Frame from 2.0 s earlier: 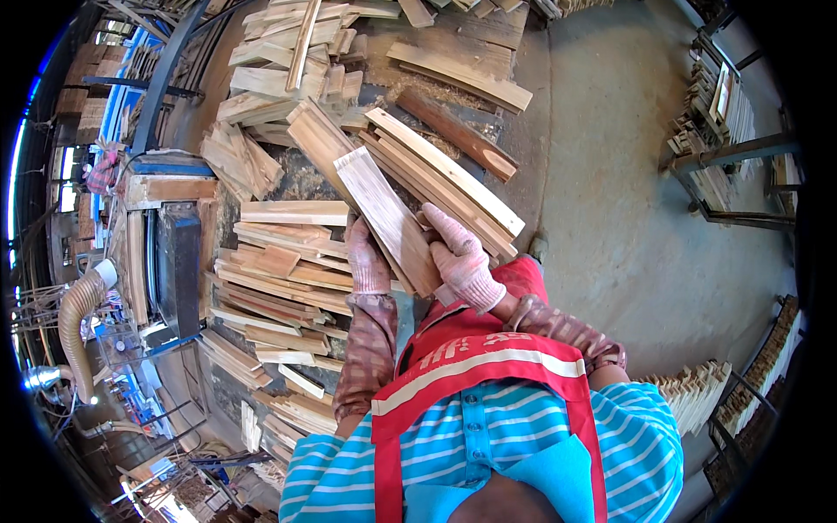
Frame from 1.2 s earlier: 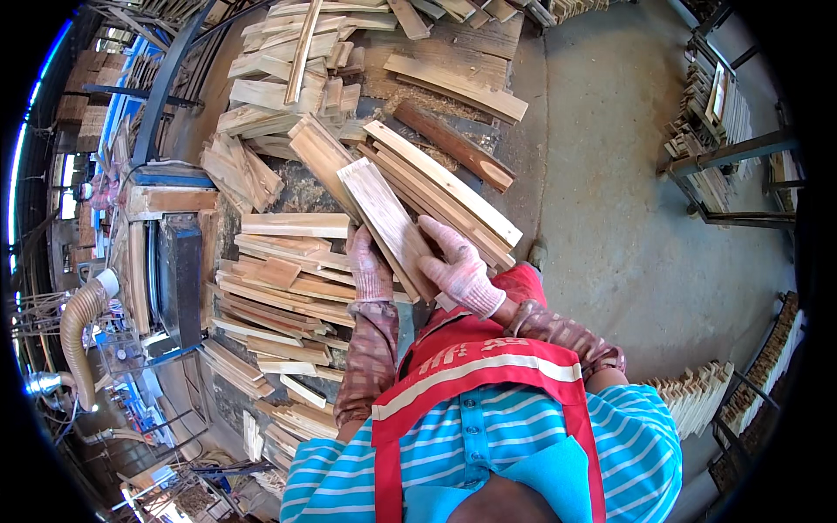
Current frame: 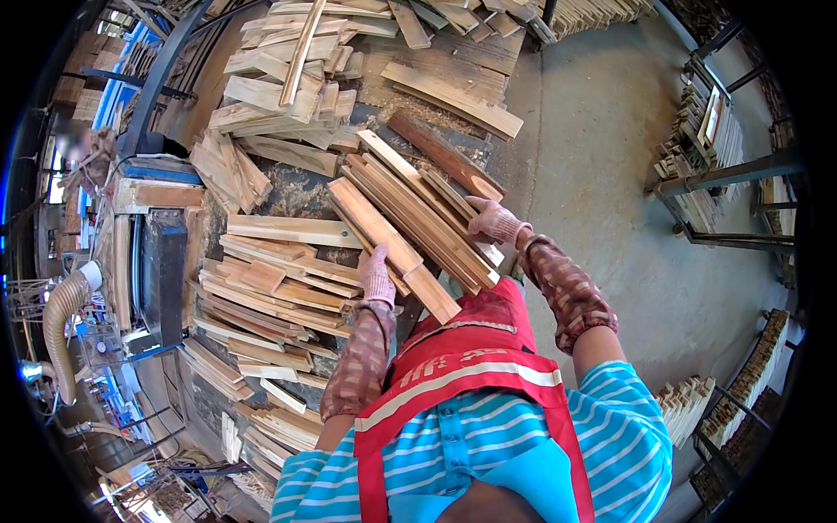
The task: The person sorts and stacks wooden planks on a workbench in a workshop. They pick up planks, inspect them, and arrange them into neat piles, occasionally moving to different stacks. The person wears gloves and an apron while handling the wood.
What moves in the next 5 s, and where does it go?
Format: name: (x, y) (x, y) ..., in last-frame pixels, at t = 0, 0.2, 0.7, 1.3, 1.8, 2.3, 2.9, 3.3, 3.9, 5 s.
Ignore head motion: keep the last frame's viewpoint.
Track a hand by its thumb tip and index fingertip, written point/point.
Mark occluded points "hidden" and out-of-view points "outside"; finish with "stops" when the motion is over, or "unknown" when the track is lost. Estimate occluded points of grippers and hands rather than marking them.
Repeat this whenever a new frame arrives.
short pale plank with bark edge: (455, 204) (452, 206) (453, 211) (450, 175) (446, 138) (626, 120) (678, 126) (700, 91) (690, 86) (717, 119)
bundle of light wooden planks: (391, 250) (403, 247) (407, 244) (395, 249) (458, 197) (618, 158) (668, 135) (692, 95) (684, 85) (712, 117)
left hand: (384, 243)/(380, 239) (393, 240)/(391, 237) (395, 237)/(394, 233) (385, 247)/(383, 240) (473, 218)/(449, 186) (615, 162)/(607, 139) (676, 143)/(670, 133) (694, 91)/(690, 96) (687, 86)/(682, 85) (716, 114)/(708, 112)
right hand: (472, 229)/(467, 200) (470, 233)/(463, 205) (462, 207)/(464, 206) (462, 205)/(458, 192) (455, 196)/(477, 159) (637, 146)/(628, 139) (678, 140)/(671, 145) (703, 120)/(698, 118) (689, 117)/(692, 119) (716, 125)/(714, 129)

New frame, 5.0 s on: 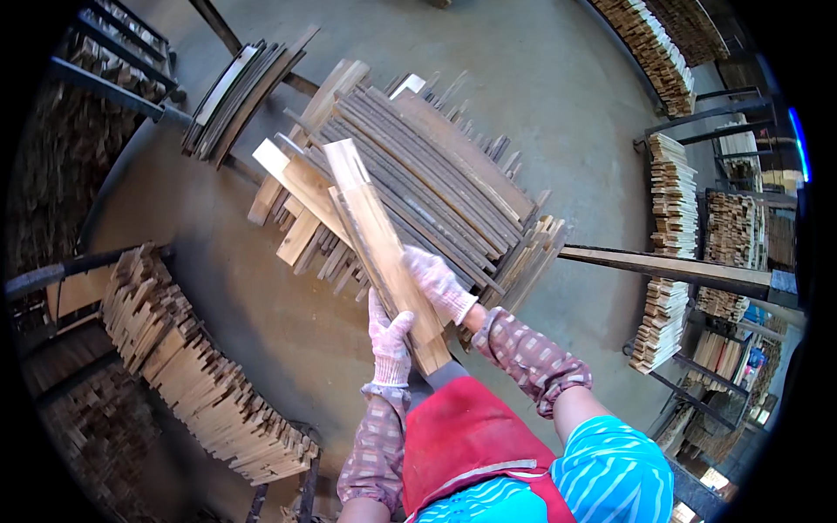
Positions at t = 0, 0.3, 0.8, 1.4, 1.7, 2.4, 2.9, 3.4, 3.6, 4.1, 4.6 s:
short pale plank with bark edge: (381, 239) (371, 240) (374, 240) (399, 209) (461, 166) (456, 141) (458, 140) (463, 136) (480, 144) (409, 249) (394, 260)
bundle of light wooden planks: (388, 275) (376, 270) (379, 269) (401, 237) (464, 186) (449, 134) (441, 137) (434, 144) (448, 156) stops
flat plank with brown and pale faces: (464, 152) (460, 142) (447, 135) (439, 134) (412, 106) hidden hidden hidden hidden hidden hidden
left hand: (406, 314)/(378, 283) (393, 316)/(370, 284) (393, 313)/(373, 282) (413, 277)/(391, 250) (475, 233)/(450, 203) (406, 394)/(394, 383) (388, 421)/(375, 411) (307, 262)/(271, 252) (314, 255)/(287, 236) (309, 255)/(290, 240) (373, 297)/(361, 280)
right hand: (405, 262)/(402, 247) (492, 169)/(503, 157) (488, 171)/(495, 164) (469, 166)/(476, 151) (465, 172)/(462, 155) (465, 154)/(481, 141) (471, 170)/(489, 150) (467, 157)/(490, 141) (490, 148)/(498, 140) (420, 243)/(419, 235) (404, 256)/(404, 248)

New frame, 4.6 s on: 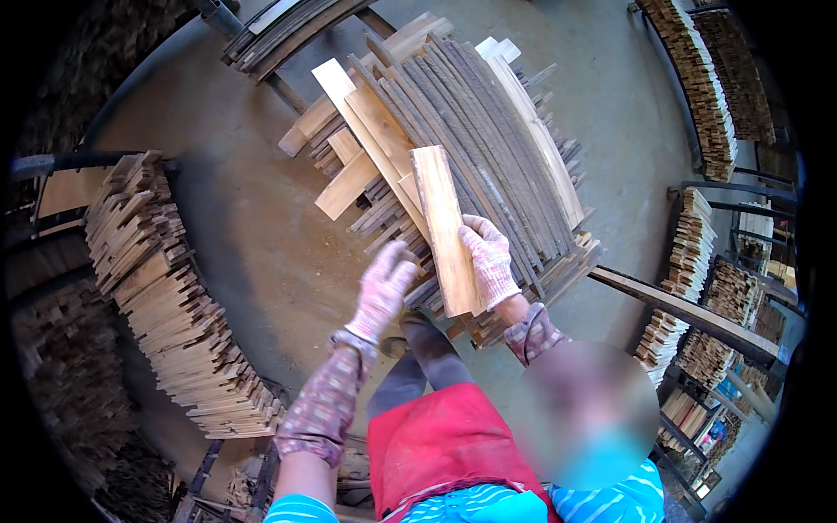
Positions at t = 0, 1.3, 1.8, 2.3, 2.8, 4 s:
left hand: (413, 267)/(400, 244) (355, 490)/(357, 485) (514, 431)/(511, 424) (551, 442)/(549, 439) (554, 487)/(551, 484) (562, 510)/(561, 507)
right hand: (460, 230)/(459, 221) (436, 347)/(434, 344) (370, 433)/(368, 421) (499, 511)/(494, 502) outside/(530, 516) outside

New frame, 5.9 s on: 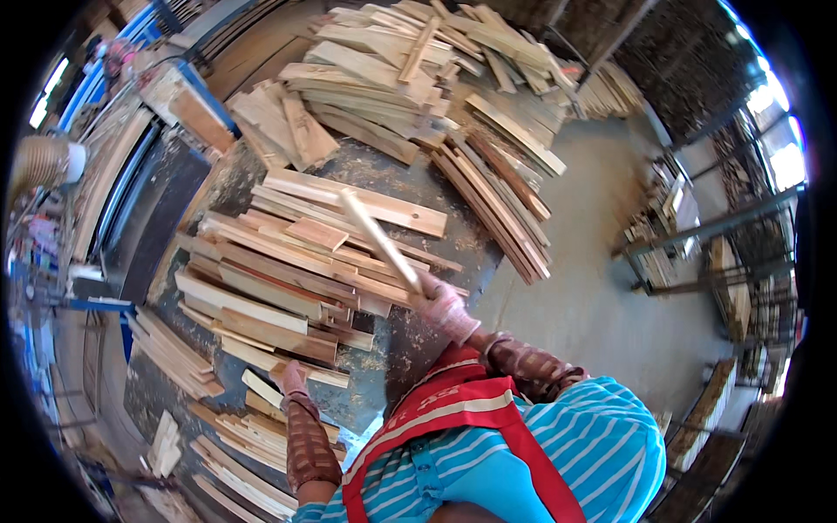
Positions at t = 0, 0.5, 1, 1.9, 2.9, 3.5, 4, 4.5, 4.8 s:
short pale plank with bark edge: (382, 243) (293, 263) (281, 299) (280, 296) (275, 294) (297, 393) (325, 410) (330, 394) (329, 383)
short tan plank: hidden hidden hidden hidden hidden (287, 405) (312, 422) (305, 405) (301, 409)
long narrow wooden strip: hidden hidden (271, 362) (271, 362) (271, 362) (271, 362) (274, 353) (255, 387) (245, 446)
left hand: (293, 360)/(285, 361) (334, 308)/(320, 294) (306, 314)/(305, 312) (311, 311)/(306, 308) (308, 306)/(301, 302) (340, 394)/(321, 393) (350, 420)/(346, 411) (318, 400)/(319, 394) (276, 443)/(276, 438)
right hand: (411, 299)/(409, 273) (346, 315)/(333, 291) (369, 254)/(371, 235) (370, 257)/(376, 239) (364, 249)/(374, 235) (363, 337)/(349, 325) (328, 370)/(308, 353) (318, 407)/(300, 390) (288, 456)/(277, 441)

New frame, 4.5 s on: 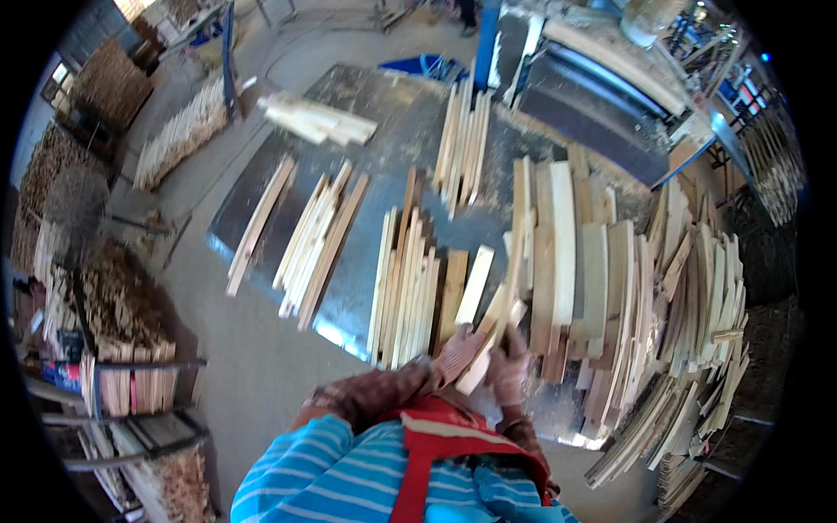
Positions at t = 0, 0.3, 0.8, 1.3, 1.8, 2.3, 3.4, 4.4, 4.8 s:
short white plank: (475, 285) (475, 285) (475, 285) (475, 285) (481, 276) (503, 314) (520, 393) stops
golden brown plank with a knot: (451, 298) (451, 298) (451, 298) (451, 298) (452, 301) (446, 305) (433, 310) (450, 298) (450, 298)
long narrow wooden strip: (510, 281) (394, 250) (331, 245) (335, 244) (336, 258) stops
wide tan plank: (543, 290) (543, 290) (543, 290) (543, 290) (543, 290) (543, 290) (543, 290) (511, 293) (498, 287)
left hand: (483, 339)/(477, 332) (408, 290)/(409, 286) (323, 283)/(308, 253) (342, 277)/(322, 244) (450, 341)/(449, 311) (452, 333)/(455, 317) (429, 348)/(436, 331) (492, 326)/(498, 321) (480, 325)/(484, 319)
right hand: (494, 349)/(505, 327) (420, 319)/(428, 299) (466, 319)/(488, 294) (484, 306)/(500, 294) (468, 316)/(482, 294) (488, 361)/(507, 339) (484, 333)/(501, 315) (514, 332)/(520, 326) (550, 302)/(568, 284)

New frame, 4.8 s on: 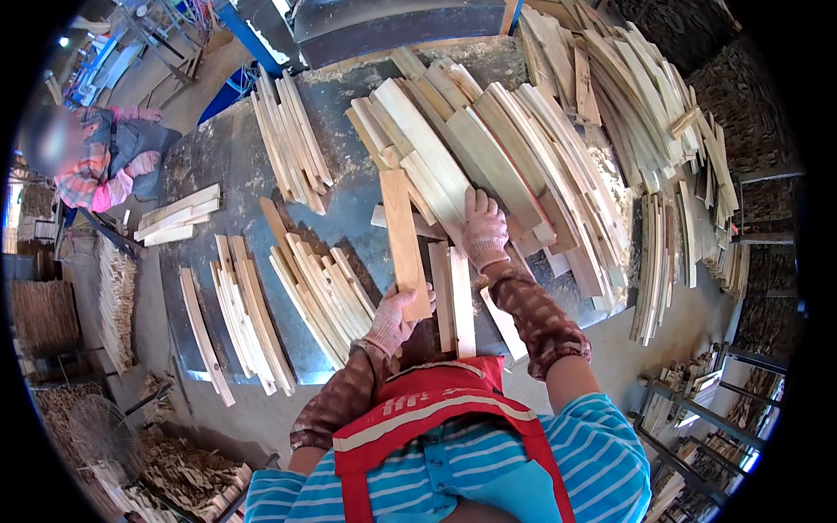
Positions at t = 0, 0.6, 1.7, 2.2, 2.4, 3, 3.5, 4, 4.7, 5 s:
golden brown plank with a knot: (358, 290) (358, 290) (358, 290) (358, 290) (358, 290) (379, 304) (395, 314) (398, 329) (400, 308) (448, 313)
wide tan plank: (405, 245) (395, 256) (358, 267) (365, 264) (373, 270) (381, 271) (388, 275) (377, 272) (368, 273) (365, 274)
left hand: (413, 292)/(417, 280) (401, 313)/(401, 291) (334, 329)/(331, 332) (342, 335)/(336, 333) (351, 341)/(345, 340) (362, 275)/(340, 249) (367, 280)/(365, 260) (355, 297)/(351, 284) (333, 243)/(327, 233) (418, 278)/(406, 274)
right hand: (470, 217)/(475, 188) (463, 232)/(476, 193) (392, 330)/(394, 305) (393, 328)/(402, 306) (403, 332)/(408, 309) (408, 319)/(413, 315) (420, 314)/(425, 313) (409, 313)/(405, 302) (431, 323)/(426, 306) (469, 337)/(472, 320)

